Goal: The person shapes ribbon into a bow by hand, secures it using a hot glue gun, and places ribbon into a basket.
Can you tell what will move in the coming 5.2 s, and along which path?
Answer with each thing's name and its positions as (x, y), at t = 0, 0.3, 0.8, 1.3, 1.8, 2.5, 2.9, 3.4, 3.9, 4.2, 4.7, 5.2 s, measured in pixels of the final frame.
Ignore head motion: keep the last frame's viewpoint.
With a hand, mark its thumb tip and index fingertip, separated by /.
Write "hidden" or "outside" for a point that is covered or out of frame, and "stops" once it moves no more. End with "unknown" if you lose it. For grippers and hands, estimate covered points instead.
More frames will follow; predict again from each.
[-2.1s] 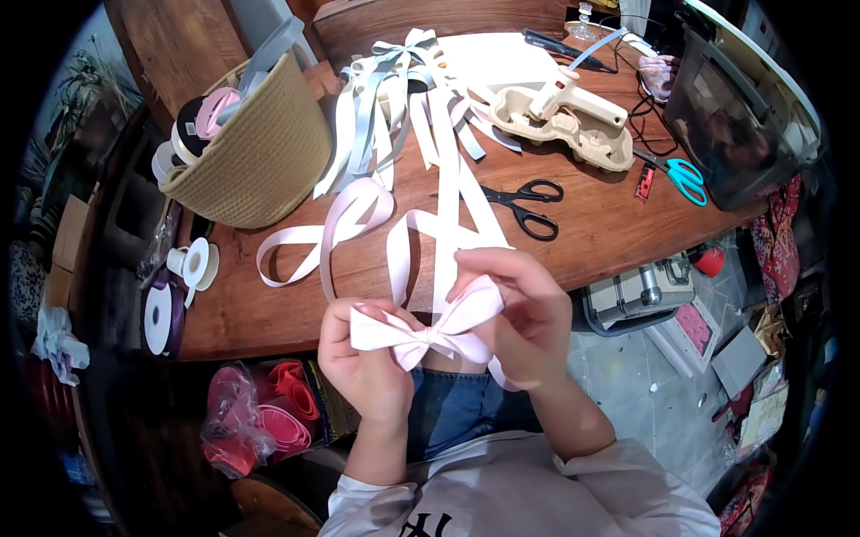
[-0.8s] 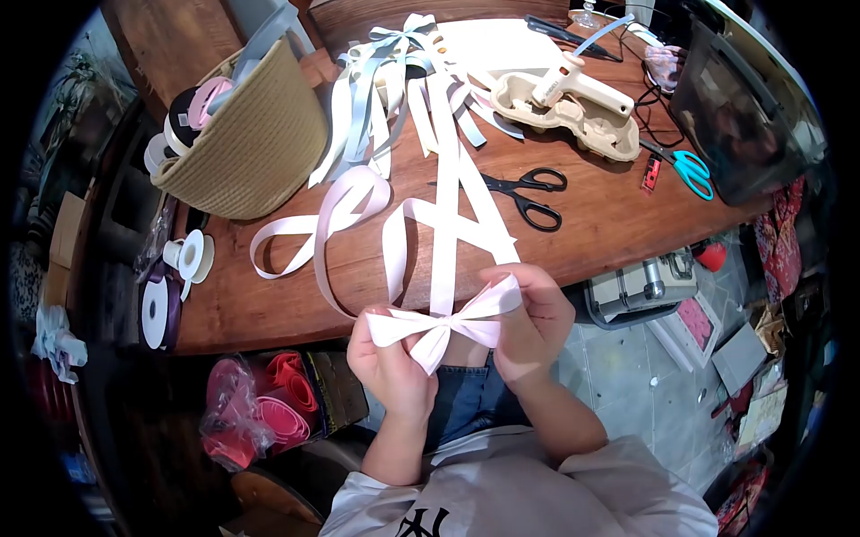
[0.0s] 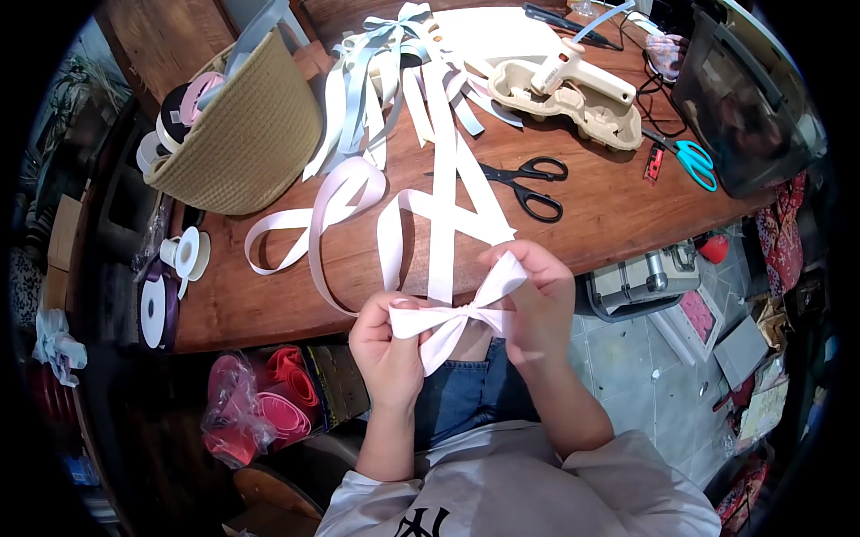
pink ribbon bow: (465, 311) (466, 307) (468, 296) (460, 312) (452, 312) (472, 302) (458, 313) (445, 310) (454, 305) (460, 299) (446, 307) (436, 302)
left hand: (411, 304)/(414, 308) (441, 308)/(433, 301) (414, 313)/(403, 315) (426, 317)/(427, 294) (411, 313)/(417, 299) (398, 316)/(410, 292) (408, 307)/(430, 296) (394, 298)/(396, 275) (438, 340)/(428, 299) (408, 320)/(398, 302) (377, 278)/(400, 284) (359, 288)/(380, 302)
right hand: (500, 268)/(487, 260) (500, 261)/(488, 256) (513, 258)/(504, 253) (507, 275)/(501, 261) (498, 274)/(491, 259) (514, 252)/(502, 248) (494, 259)/(478, 257) (478, 268)/(469, 261) (495, 238)/(466, 277) (506, 247)/(470, 278) (493, 256)/(469, 275) (479, 276)/(466, 252)

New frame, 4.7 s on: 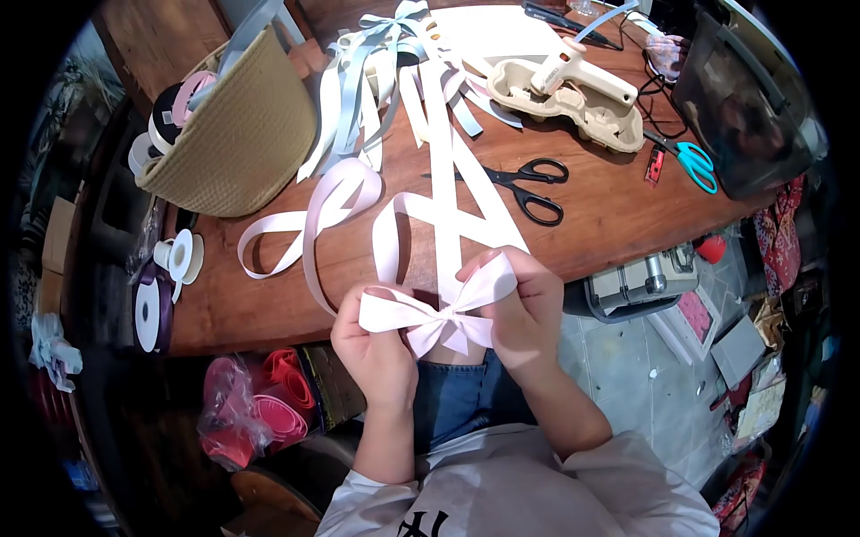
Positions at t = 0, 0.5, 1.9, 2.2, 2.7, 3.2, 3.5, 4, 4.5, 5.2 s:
pink ribbon bow: (445, 315) (434, 310) (428, 317) (421, 326) (410, 330) (377, 334) (370, 348) (441, 371) (448, 356) (457, 327)
left hand: (373, 285)/(397, 292) (355, 296)/(376, 310) (344, 303)/(381, 317) (330, 313)/(368, 322) (327, 320)/(357, 318) (301, 314)/(334, 312) (284, 330)/(319, 317) (338, 348)/(377, 330) (368, 326)/(398, 319) (378, 308)/(406, 320)
right hand: (494, 264)/(469, 283) (478, 283)/(465, 258) (468, 308)/(465, 320) (472, 312)/(464, 335) (441, 338)/(430, 325) (458, 347)/(441, 340) (584, 376)/(574, 363) (500, 345)/(500, 279) (513, 324)/(501, 269) (508, 290)/(493, 287)

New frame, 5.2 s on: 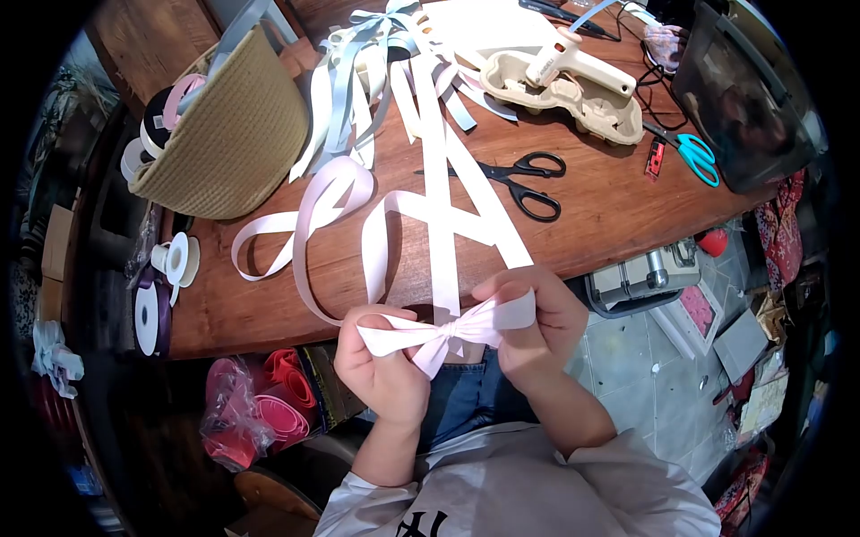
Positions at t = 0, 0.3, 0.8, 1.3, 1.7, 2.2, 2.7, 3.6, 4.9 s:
pink ribbon bow: (447, 330) (451, 332) (455, 342) (455, 337) (464, 341) (429, 338) (443, 360) (453, 330) (443, 298)
left hand: (366, 312)/(396, 323) (369, 321)/(402, 328) (392, 329)/(403, 325) (380, 332)/(399, 333) (396, 336)/(407, 337) (362, 319)/(371, 321) (443, 367)/(440, 346) (441, 335)/(431, 324) (439, 315)/(426, 288)
right hand: (501, 292)/(485, 289) (515, 293)/(497, 291) (499, 293)/(490, 294) (506, 296)/(497, 296) (511, 300)/(502, 299) (479, 288)/(461, 290) (483, 315)/(475, 307) (502, 275)/(489, 257) (461, 298)/(458, 276)

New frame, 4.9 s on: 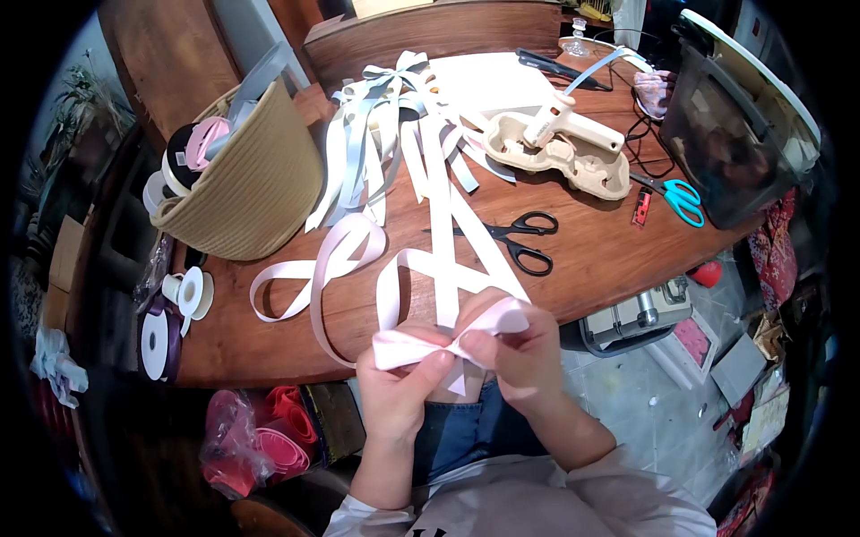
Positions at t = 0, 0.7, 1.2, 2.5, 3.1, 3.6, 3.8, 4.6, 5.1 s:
pink ribbon bow: (451, 346) (408, 424) (351, 527) (382, 411) (445, 455) (423, 382) (419, 382) (411, 372) (279, 390)
pink ribbon bow: (434, 128) (434, 131) (280, 402) (366, 389) (407, 375) (389, 371) (385, 368) (394, 362) (264, 362)
left hand: (448, 360)/(437, 338) (406, 432)/(399, 416) outside/(327, 508) (389, 417)/(292, 355) (395, 383)/(372, 341) (427, 416)/(391, 336) (428, 419)/(385, 333) (413, 376)/(349, 313) (285, 433)/(147, 291)
right hand: (466, 346)/(463, 328) (461, 123)/(460, 118) (365, 368)/(361, 402) (408, 412)/(407, 388) (458, 457)/(461, 434) (428, 370)/(436, 354) (429, 364)/(437, 356) (454, 320)/(441, 334) (465, 448)/(440, 417)

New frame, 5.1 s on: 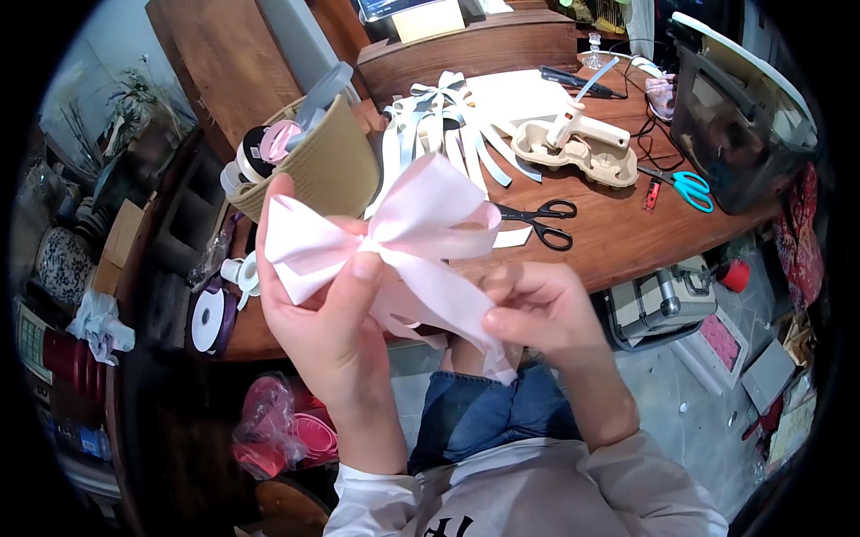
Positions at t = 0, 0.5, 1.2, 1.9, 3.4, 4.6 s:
pink ribbon bow: (371, 247) (501, 352) (498, 313) (493, 309) (504, 311) (508, 312)
pink ribbon bow: (360, 238) (481, 341) (499, 302) (500, 298) (508, 298) (511, 299)
white hot glue gun: (585, 128) (585, 128) (585, 128) (585, 128) (589, 280) (586, 278)
left hand: (381, 245)/(287, 187) (506, 362)/(361, 255) (507, 325)/(483, 297) (501, 314)/(484, 294) (506, 308)/(497, 297) (517, 319)/(504, 294)
right hand: (492, 321)/(474, 301) (518, 367)/(532, 340) (516, 326)/(518, 296) (614, 146)/(611, 132) (611, 282)/(584, 259) (605, 285)/(586, 259)

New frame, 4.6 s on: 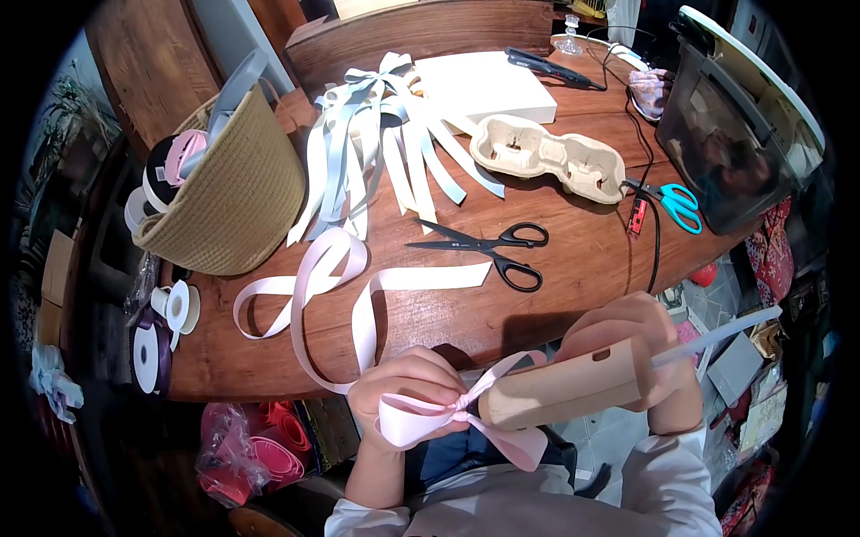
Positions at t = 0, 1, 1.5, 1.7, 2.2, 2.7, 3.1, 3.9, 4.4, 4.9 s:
pink ribbon bow: (461, 416) (461, 417) (461, 417) (461, 417) (461, 415) (457, 412) (453, 423) (436, 423) (437, 404) (442, 403)
pink ribbon bow: (465, 399) (465, 399) (465, 400) (465, 400) (465, 399) (462, 397) (461, 407) (441, 409) (432, 390) (435, 384)
white hot glue gun: (568, 384) (570, 383) (568, 383) (570, 383) (572, 381) (601, 368) (601, 96) (554, 133) stops
right hand: (591, 387)/(570, 354) (593, 387)/(572, 354) (588, 383)/(573, 354) (588, 383)/(575, 353) (584, 383)/(576, 350) (620, 369)/(610, 321) (618, 117)/(619, 108) (592, 239)/(604, 192) (482, 423)/(463, 407) (467, 405)/(468, 390)

